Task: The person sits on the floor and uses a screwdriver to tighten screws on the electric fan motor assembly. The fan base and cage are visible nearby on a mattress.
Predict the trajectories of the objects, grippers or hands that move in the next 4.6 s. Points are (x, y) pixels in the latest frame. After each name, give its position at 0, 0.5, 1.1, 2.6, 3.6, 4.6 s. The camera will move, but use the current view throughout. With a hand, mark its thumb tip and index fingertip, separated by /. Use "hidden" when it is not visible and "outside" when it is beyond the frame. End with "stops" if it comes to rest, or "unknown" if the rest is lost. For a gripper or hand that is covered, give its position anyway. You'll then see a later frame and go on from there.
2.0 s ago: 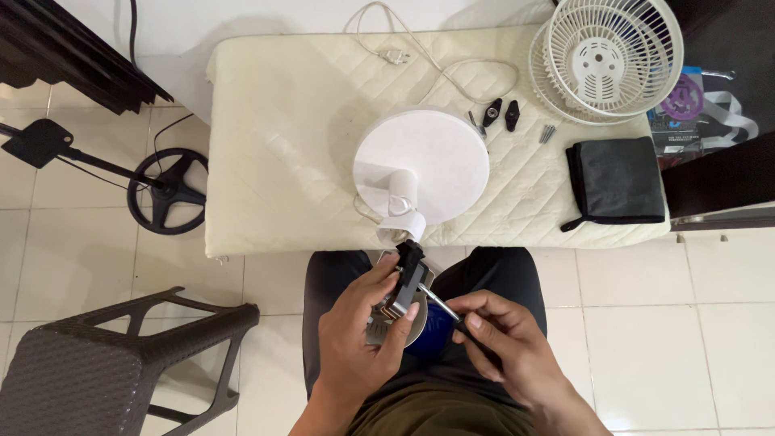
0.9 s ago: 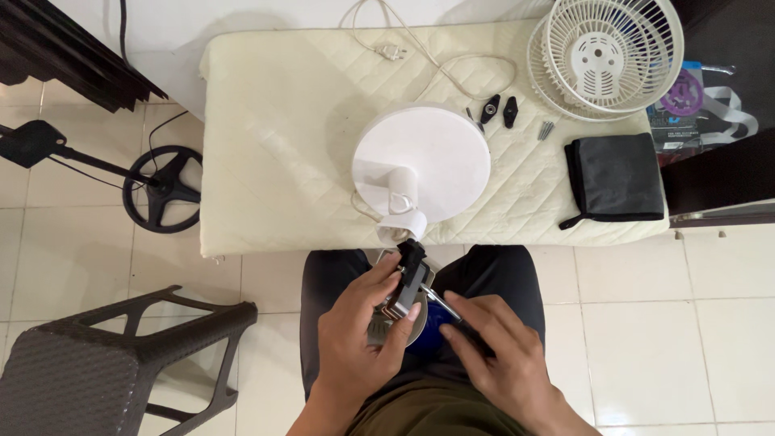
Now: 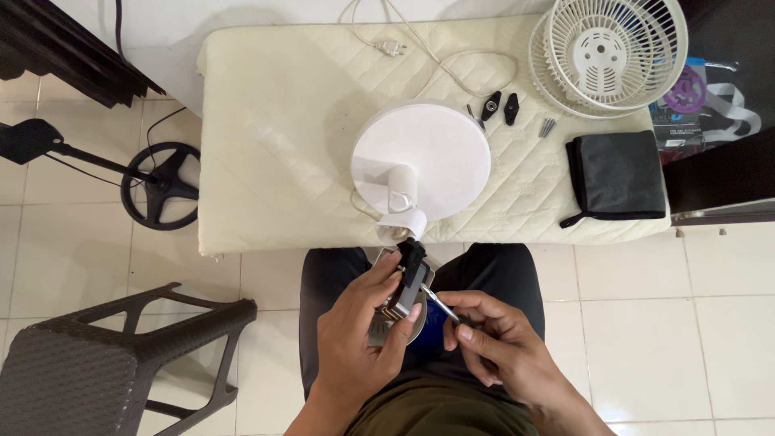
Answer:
right hand: (461, 327)/(439, 302) (453, 338)/(452, 293) (451, 338)/(442, 299) stops

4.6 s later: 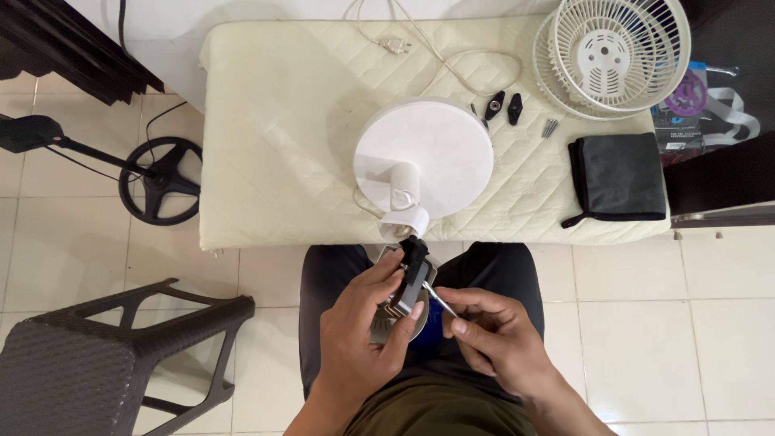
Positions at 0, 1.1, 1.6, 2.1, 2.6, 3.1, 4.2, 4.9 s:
black-handled screwdriver: (459, 320) (457, 315) (456, 319) (457, 319) (457, 321) (458, 318) (459, 319) (477, 295)
fan motor with yellow coil: (409, 279) (406, 277) (406, 277) (407, 278) (407, 279) (407, 279) (405, 274) (370, 221)
left hand: (418, 303)/(398, 281) (416, 302)/(396, 277) (414, 301)/(397, 279) (416, 304)/(397, 279) (417, 304)/(397, 280) (416, 302)/(397, 279) (415, 304)/(398, 273) (362, 245)/(353, 211)
right hand: (454, 322)/(439, 291) (446, 314)/(439, 292) (455, 319)/(437, 290) (442, 333)/(436, 293) (447, 339)/(434, 292) (449, 319)/(442, 292) (460, 318)/(436, 288) (472, 308)/(463, 270)

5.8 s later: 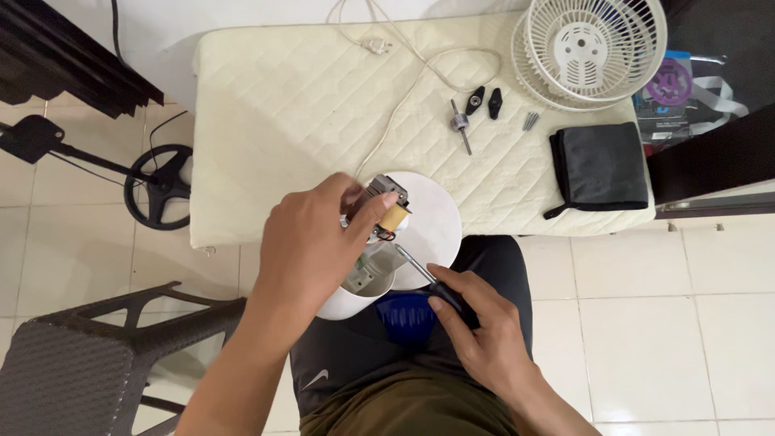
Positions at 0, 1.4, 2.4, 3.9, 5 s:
black-handled screwdriver: (437, 287) (421, 288) stops
fan motor with yellow coil: (383, 205) (390, 225) (390, 219) (387, 223) (394, 225)
left hand: (395, 197)/(357, 206) (386, 234)/(362, 235) (387, 228)/(361, 241) (387, 231)/(360, 237) (389, 239)/(370, 238)
right hand: (434, 301)/(433, 267) (417, 302)/(414, 273) (432, 298)/(422, 272) (423, 307)/(416, 271) (429, 303)/(415, 272)

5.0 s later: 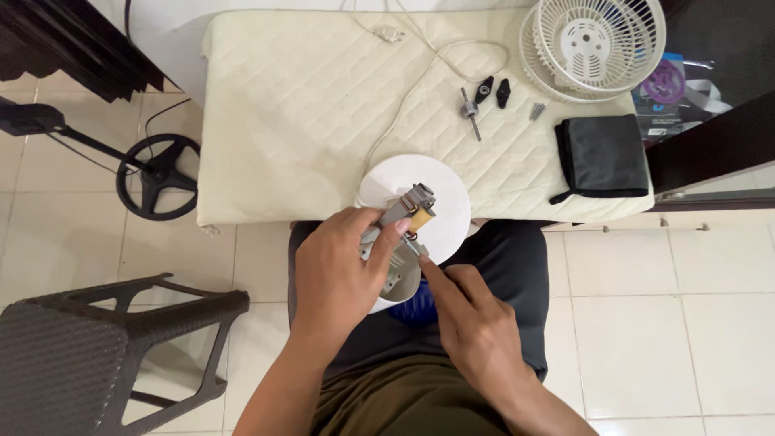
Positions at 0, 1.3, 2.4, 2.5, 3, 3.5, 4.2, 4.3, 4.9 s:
black-handled screwdriver: (435, 270) (437, 270) (436, 274) (436, 274) (436, 278) (439, 282) (519, 322) (588, 349) hidden
right hand: (438, 290)/(426, 258) (434, 285)/(425, 255) (434, 287)/(431, 259) (434, 288)/(432, 258) (431, 292)/(430, 262) (437, 293)/(434, 269) (513, 314)/(504, 338) (556, 366)/(542, 388) (555, 393)/(553, 404)

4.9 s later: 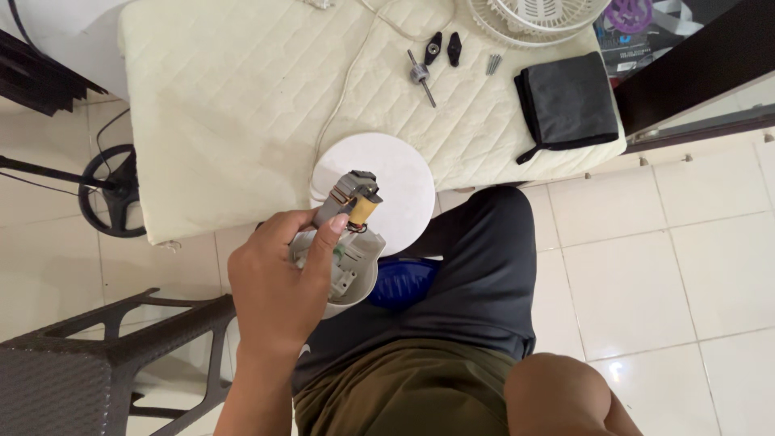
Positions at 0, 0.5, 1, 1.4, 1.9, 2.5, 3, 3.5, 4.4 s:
black-handled screwdriver: hidden hidden (440, 259) (427, 265) (417, 267) (418, 269) stops
fan motor with yellow coil: (350, 202) (343, 204) (356, 217) (363, 218) (364, 220) (361, 225) (358, 228) (356, 232) (352, 234)
white fan base with motor housing: (372, 199) (366, 194) (372, 190) (379, 183) (379, 182) (376, 185) (369, 187) (363, 193) (351, 196)
left hand: (342, 217)/(322, 215) (330, 222)/(309, 194) (350, 237)/(335, 217) (356, 241)/(343, 211) (361, 240)/(350, 206) (360, 243)/(348, 212) (358, 245)/(347, 212) (354, 247)/(344, 215) (352, 248)/(342, 218)
right hand: (508, 377)/(510, 388) (508, 398)/(520, 391) (436, 278)/(439, 244) (425, 281)/(423, 244) (416, 285)/(415, 246) (418, 285)/(414, 248) (419, 278)/(412, 249) stops

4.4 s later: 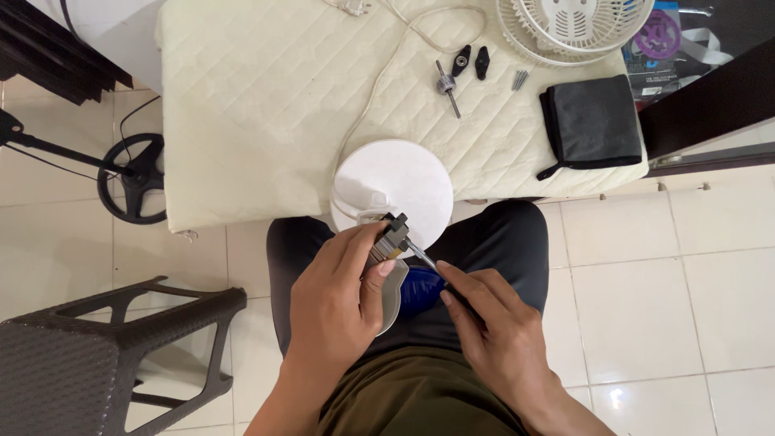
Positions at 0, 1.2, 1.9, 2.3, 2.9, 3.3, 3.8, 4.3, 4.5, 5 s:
white fan base with motor housing: (391, 201) (398, 218) (391, 205) (393, 208) (395, 210) (391, 209) (391, 208) (395, 204) stops
right hand: (448, 294)/(443, 263) (441, 294)/(438, 262) (443, 288)/(435, 258) (449, 295)/(435, 260) (440, 291)/(437, 259) (446, 296)/(443, 265) (453, 281)/(427, 256) (440, 289)/(433, 259) (436, 284)/(423, 247) (435, 289)/(428, 257)

